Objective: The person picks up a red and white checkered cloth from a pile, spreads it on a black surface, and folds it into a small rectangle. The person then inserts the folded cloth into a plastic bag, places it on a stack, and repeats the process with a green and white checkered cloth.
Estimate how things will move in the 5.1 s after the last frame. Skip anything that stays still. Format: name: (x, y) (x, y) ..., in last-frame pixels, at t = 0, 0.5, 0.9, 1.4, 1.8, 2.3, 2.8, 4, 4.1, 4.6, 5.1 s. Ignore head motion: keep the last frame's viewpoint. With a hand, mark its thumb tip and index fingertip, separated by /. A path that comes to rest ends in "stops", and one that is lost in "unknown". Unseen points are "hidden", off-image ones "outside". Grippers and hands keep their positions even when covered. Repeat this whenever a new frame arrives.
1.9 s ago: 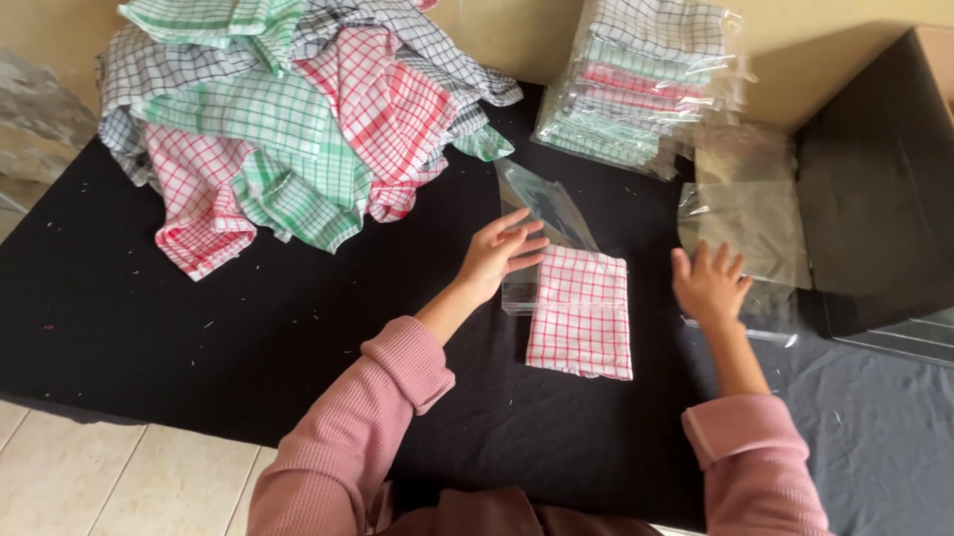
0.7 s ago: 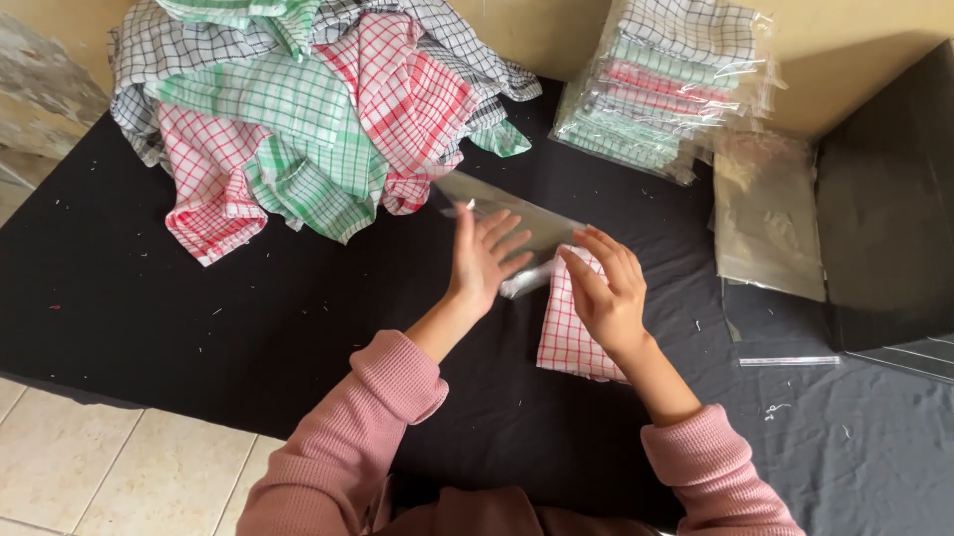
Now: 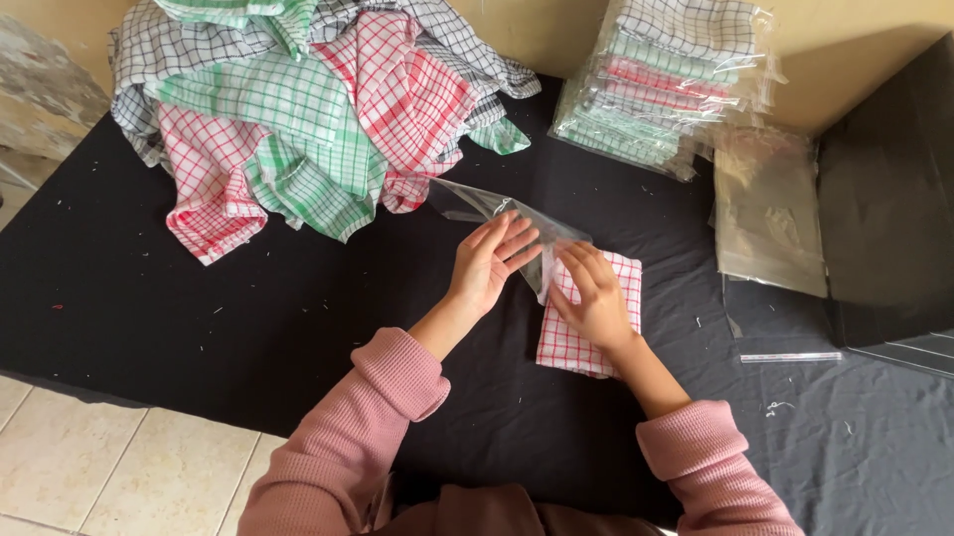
folded red and white checkered cloth: (578, 331) (578, 331) (578, 331) (578, 331) (578, 331) (578, 331) (578, 331) (578, 331) (578, 331) (591, 309) (589, 307)
clear plastic bag: (510, 226) (523, 233) (502, 237) (505, 232) (536, 231) (507, 262) (504, 276) (508, 217) (504, 218) (495, 222) (499, 229)
left hand: (506, 219)/(515, 211) (433, 220)/(510, 211) (402, 216)/(480, 168) (430, 209)/(503, 179) (435, 168)/(416, 152) (501, 173)/(499, 171) (501, 201)/(487, 191) (457, 225)/(515, 189) (448, 220)/(509, 188) (428, 217)/(494, 179) (422, 224)/(494, 173)
right hand: (545, 278)/(555, 250) (559, 286)/(553, 274) (535, 354)/(535, 327) (525, 293)/(523, 254) (532, 302)/(536, 248) (529, 345)/(521, 294) (532, 360)/(522, 303) (531, 290)/(504, 259) (550, 305)/(524, 281) (606, 282)/(614, 283) (591, 262)/(596, 271)

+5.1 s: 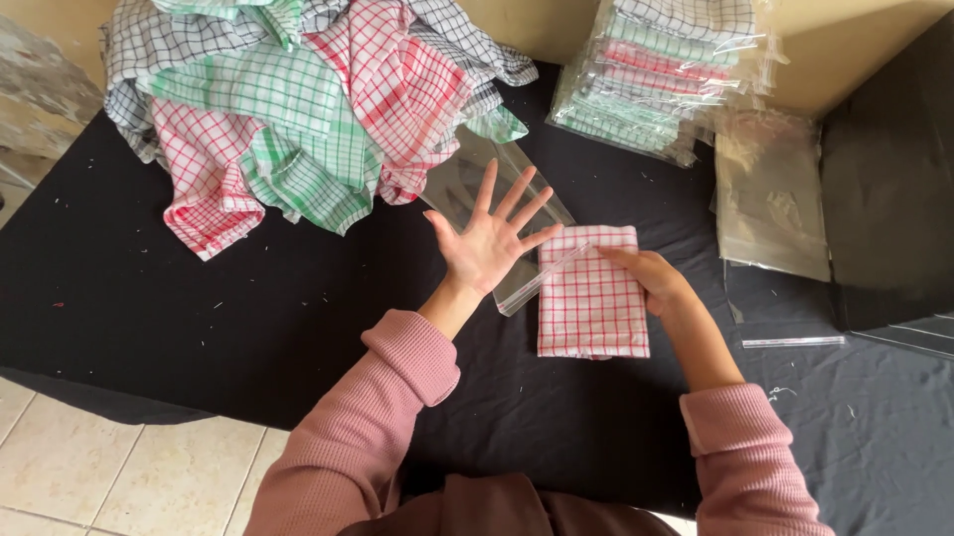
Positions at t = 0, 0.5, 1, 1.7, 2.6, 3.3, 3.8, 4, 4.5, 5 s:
folded red and white checkered cloth: (592, 293) (579, 310) (594, 329) (584, 321) (562, 319) (561, 320) (565, 320) (566, 316) (564, 258) (571, 260)
clear plastic bag: (499, 216) (487, 221) (493, 221) (499, 211) (496, 179) (526, 178) (535, 178) (563, 183) (516, 176) (500, 173)
left hand: (421, 212)/(493, 159) (398, 217)/(468, 150) (405, 215)/(473, 147) (415, 210)/(490, 149) (455, 218)/(528, 201) (530, 267)/(541, 217) (512, 283)/(542, 217) (541, 257)/(536, 248) (510, 215)/(507, 211) (515, 228)/(515, 221)
right hand: (593, 249)/(598, 258) (605, 254)/(602, 244) (621, 269)/(617, 232) (596, 266)/(601, 235) (603, 248)/(580, 224) (585, 253)/(586, 235) (582, 247)/(575, 247) (588, 252)/(600, 254) (628, 267)/(574, 259) (600, 263)/(594, 252)

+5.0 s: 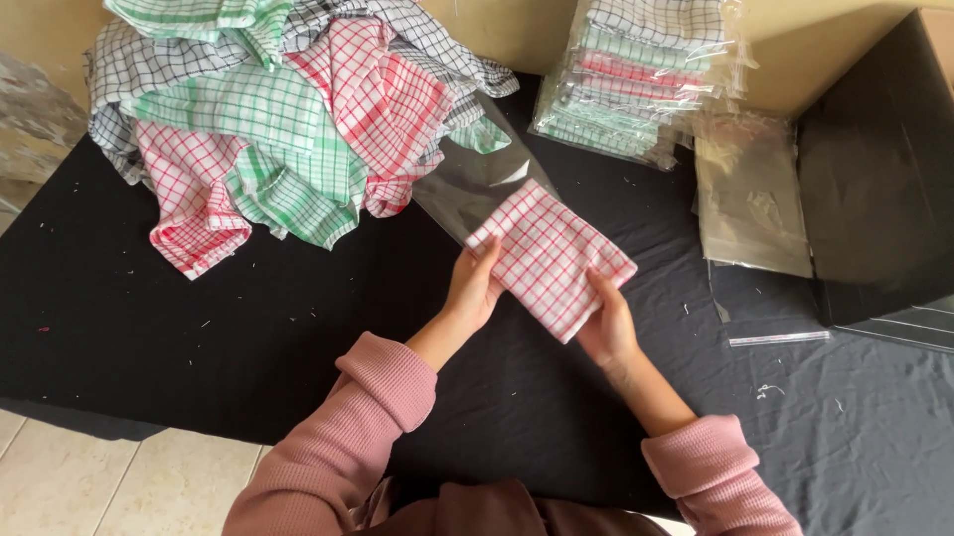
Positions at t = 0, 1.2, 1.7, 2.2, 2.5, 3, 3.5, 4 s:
folded red and white checkered cloth: (550, 261) (488, 246) (511, 263) (506, 264) (517, 242) (541, 218) (586, 183) outside
clear plastic bag: (484, 182) (498, 249) (523, 266) (516, 267) (529, 245) (558, 217) (599, 180) outside
left hand: (501, 234)/(501, 228) (540, 275)/(559, 295) (469, 233)/(438, 218) (475, 255)/(450, 238) (486, 226)/(478, 206) (480, 204)/(493, 203) (521, 239)/(505, 190) (490, 205)/(493, 188)
right hand: (586, 266)/(581, 255) (576, 221)/(525, 239) (557, 264)/(565, 260) (536, 269)/(535, 237) (616, 251)/(642, 250) (602, 242)/(600, 236) (615, 191)/(640, 170) outside/(708, 20)

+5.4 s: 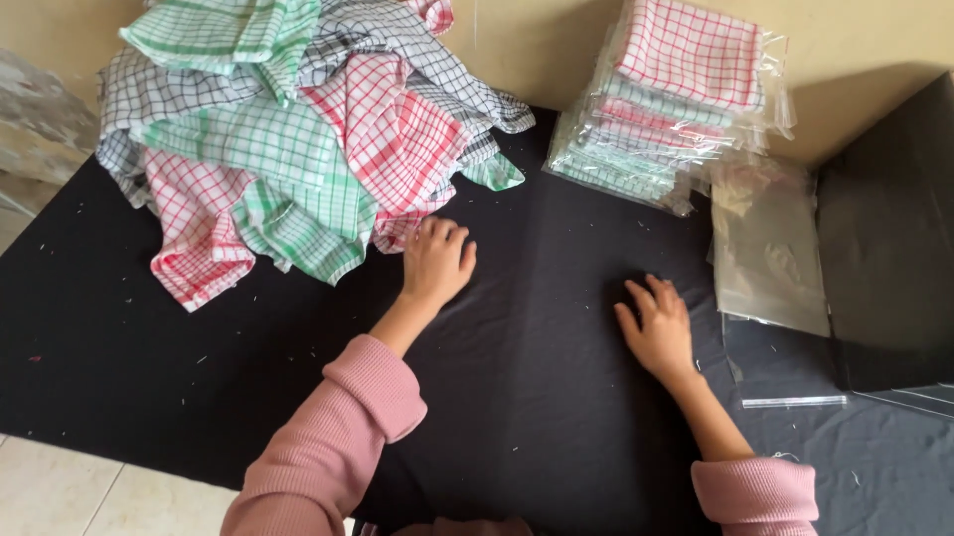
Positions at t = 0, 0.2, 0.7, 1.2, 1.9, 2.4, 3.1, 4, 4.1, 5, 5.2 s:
green and white checkered cloth: (227, 33) (227, 33) (230, 29) (397, 132) (479, 247) (467, 282) (541, 313) (541, 343) (539, 341) (541, 305) (553, 298)
left hand: (471, 248)/(466, 234) (429, 203)/(426, 200) (308, 98)/(296, 89) (524, 264)/(527, 256) (504, 303)/(507, 303) (550, 316)/(555, 306) (499, 365)/(505, 321) (498, 302)/(480, 284) (526, 336)/(503, 302) (484, 265)/(482, 259) (377, 215)/(369, 223)
right hand: (618, 306)/(628, 282) (646, 295)/(660, 274) (649, 299)/(657, 274) (616, 299)/(614, 281) (598, 333)/(592, 333) (539, 357)/(563, 323) (631, 339)/(625, 323) (615, 349)/(630, 322) (596, 338)/(604, 322) (660, 294)/(670, 288) (736, 299)/(746, 300)

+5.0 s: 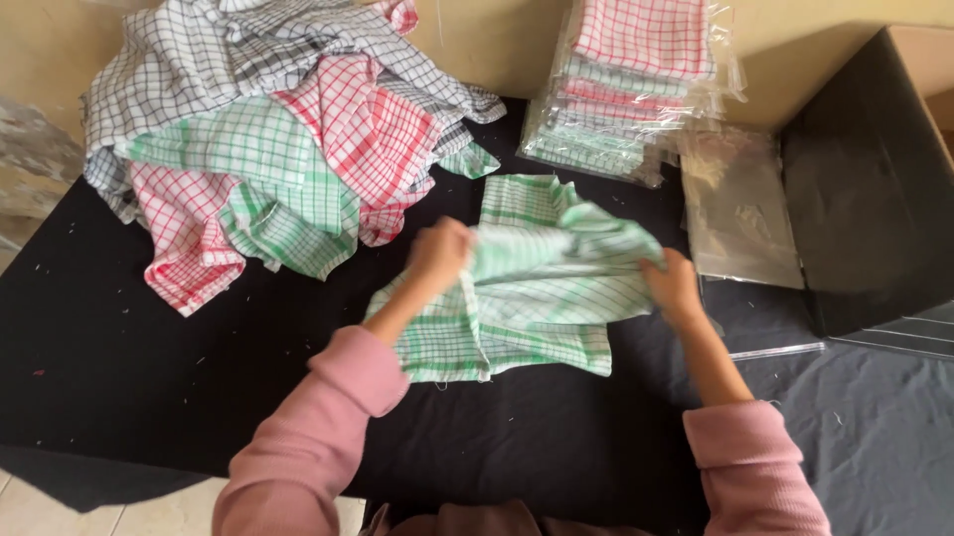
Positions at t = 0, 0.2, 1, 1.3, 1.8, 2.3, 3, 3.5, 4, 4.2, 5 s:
green and white checkered cloth: (529, 280) (539, 271) (540, 285) (540, 285) (558, 251) (554, 242) (553, 244) (548, 253) (533, 297) (534, 295) (541, 273)
left hand: (470, 243)/(467, 239) (361, 203)/(354, 213) (371, 281)/(365, 251) (461, 215)/(431, 195) (447, 149)/(431, 121) (443, 375)/(467, 329) (413, 292)/(427, 273) (350, 307)/(377, 301) (305, 390)/(295, 387) (329, 394)/(343, 399) (385, 250)/(380, 248)
right hand: (642, 258)/(652, 253) (715, 256)/(725, 257) (700, 269)/(724, 242) (639, 253)/(640, 230) (727, 165)/(735, 149) (608, 310)/(604, 309) (659, 332)/(647, 327) (715, 365)/(686, 339) (738, 457)/(697, 456) (747, 451)/(716, 449) (714, 303)/(711, 304)

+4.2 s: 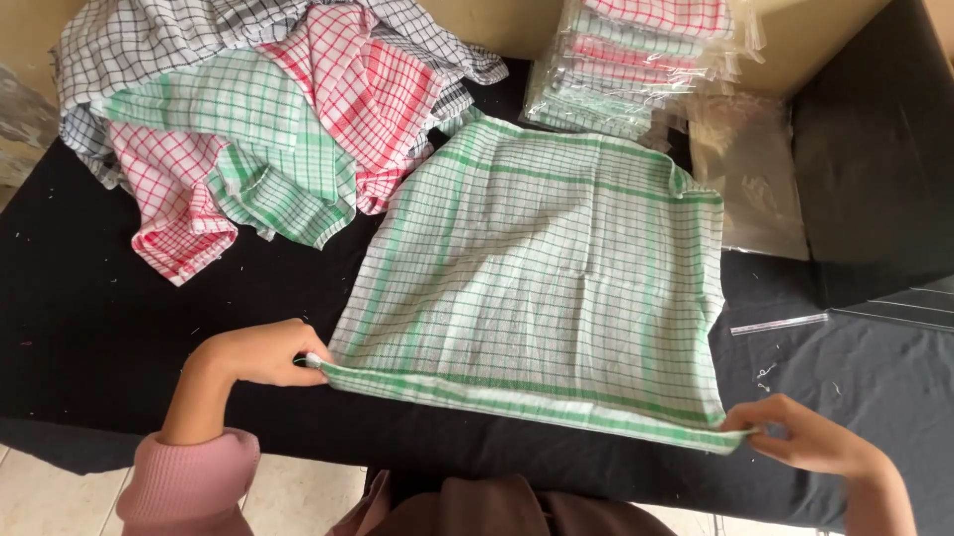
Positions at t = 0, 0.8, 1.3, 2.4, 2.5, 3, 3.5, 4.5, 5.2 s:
green and white checkered cloth: (537, 280) (544, 256) (544, 254) (540, 266) (545, 263) (543, 257) (540, 253) (545, 245) (541, 256)
left hand: (326, 382)/(340, 386) (382, 231)/(377, 230) (361, 334)/(351, 264) (424, 278)/(414, 240) (395, 275)/(380, 237) (475, 270)/(495, 248) (411, 214)/(405, 209) (361, 273)/(350, 277) (351, 301)/(346, 285)
right hand: (749, 438)/(717, 435) (719, 288)/(716, 289) (716, 376)/(732, 346) (634, 306)/(637, 272) (666, 304)/(677, 271) (617, 286)/(608, 263) (678, 242)/(687, 239) (704, 324)/(736, 317) (712, 335)/(723, 334)

